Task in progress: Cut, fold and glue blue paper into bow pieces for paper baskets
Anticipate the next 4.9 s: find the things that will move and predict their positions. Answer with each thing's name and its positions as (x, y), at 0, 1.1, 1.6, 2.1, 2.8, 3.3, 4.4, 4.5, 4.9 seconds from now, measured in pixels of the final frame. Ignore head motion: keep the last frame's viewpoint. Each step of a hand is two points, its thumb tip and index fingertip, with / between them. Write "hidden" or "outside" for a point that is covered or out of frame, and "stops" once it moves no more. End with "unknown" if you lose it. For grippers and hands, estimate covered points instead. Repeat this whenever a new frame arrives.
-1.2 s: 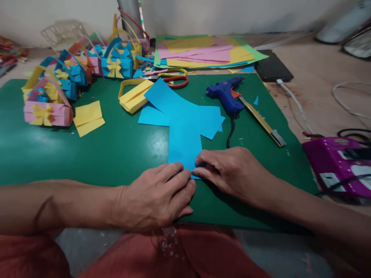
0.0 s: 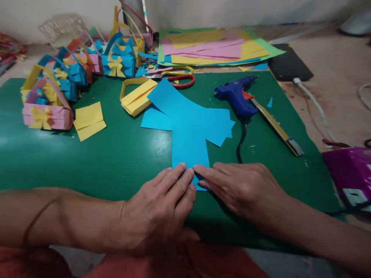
left hand: (201, 233)/(194, 187) (191, 226)/(196, 187) (181, 210)/(184, 191) (173, 188)/(175, 163) (179, 188)/(180, 166) (167, 153)/(175, 140) (164, 150)/(173, 139) (164, 149)/(174, 143) (175, 179)/(175, 172)
right hand: (204, 178)/(195, 172) (205, 204)/(196, 182) (219, 207)/(210, 188) (211, 187)/(208, 172) (193, 189)/(194, 175) (217, 188)/(201, 176) (215, 177)/(202, 173) (215, 180)/(202, 175) (213, 185)/(200, 175)

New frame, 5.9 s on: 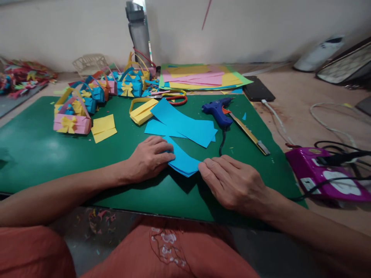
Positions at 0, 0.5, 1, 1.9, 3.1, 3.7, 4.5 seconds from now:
blue paper sheet: (183, 158) (183, 162) (176, 180) (178, 156) (175, 156) (173, 155) (172, 154)
left hand: (173, 160)/(174, 157) (184, 152)/(172, 159) (174, 152)/(171, 156) (177, 162)/(158, 167) (171, 156)/(169, 146) (169, 157)/(164, 157) (166, 158)/(163, 137)
right hand: (202, 171)/(200, 166) (214, 160)/(208, 148) (201, 168)/(195, 169) (196, 164)/(200, 172) (193, 159)/(202, 167) stops

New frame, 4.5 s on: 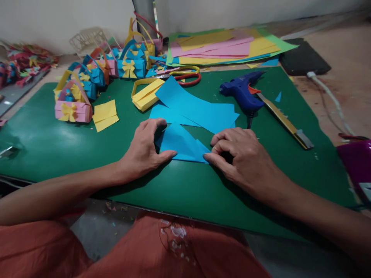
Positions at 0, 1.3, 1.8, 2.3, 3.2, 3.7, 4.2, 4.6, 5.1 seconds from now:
blue paper sheet: (181, 145) (194, 151) (194, 150) (197, 151) (194, 151) (193, 151) (194, 149) (194, 149) (193, 146)
left hand: (173, 149)/(170, 125) (174, 156)/(192, 159) (179, 162)/(196, 159) (181, 169)/(199, 163) (181, 157)/(187, 156) (179, 160)/(186, 153) (174, 152)/(183, 156) (177, 151)/(185, 153) (182, 158)/(194, 160)
right hand: (205, 151)/(217, 159) (209, 152)/(219, 161) (210, 154)/(219, 160) (218, 158)/(221, 163) (218, 157)/(221, 161) (217, 157)/(221, 161) (217, 157)/(220, 161) (219, 156)/(218, 156) (221, 167)/(198, 159)

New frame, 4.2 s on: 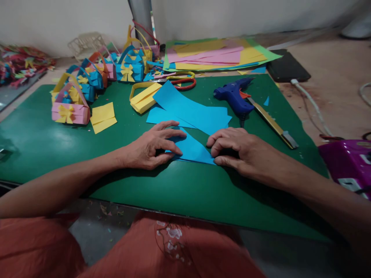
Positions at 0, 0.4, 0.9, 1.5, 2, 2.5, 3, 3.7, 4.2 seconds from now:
blue paper sheet: (190, 150) (190, 149) (190, 147) (185, 147) (185, 149) (186, 146) (179, 147) (184, 154) (190, 136)
left hand: (172, 152)/(180, 156) (174, 151)/(182, 154) (179, 159)/(191, 160) (170, 158)/(182, 158) (161, 156)/(169, 160) (166, 154)/(171, 154) (171, 155)/(174, 120) (164, 156)/(170, 161) (176, 155)/(181, 133)
right hand: (212, 157)/(215, 161) (214, 156)/(213, 156) (216, 166)/(194, 159) (221, 169)/(206, 163) (242, 173)/(222, 167) (204, 156)/(199, 146) (207, 164)/(192, 155) (196, 169)/(195, 161) (206, 144)/(204, 150)

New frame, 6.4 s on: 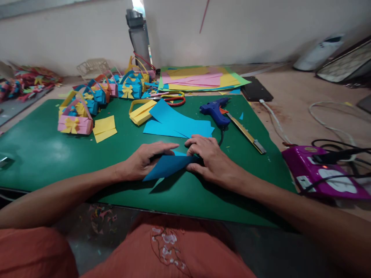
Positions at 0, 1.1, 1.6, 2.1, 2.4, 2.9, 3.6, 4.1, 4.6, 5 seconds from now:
blue paper sheet: (172, 164) (179, 152) (180, 158) (186, 172) (193, 162) (198, 182) (199, 177) (197, 169) (197, 161) (194, 158)
left hand: (169, 165)/(183, 148) (191, 131)/(192, 138) (202, 149)/(192, 141) (197, 148)/(185, 150) (195, 140)/(182, 140) (176, 166)/(184, 168) (179, 167)/(187, 168) (194, 187)/(185, 176) (186, 166)/(179, 174) (182, 159)/(175, 165)
right hand: (187, 164)/(188, 160) (199, 153)/(196, 138) (201, 144)/(204, 120) (200, 145)/(198, 125) (196, 145)/(192, 132) (192, 159)/(184, 146) (225, 217)/(200, 200) (223, 180)/(212, 183) (206, 161)/(203, 161) (202, 155)/(197, 145)

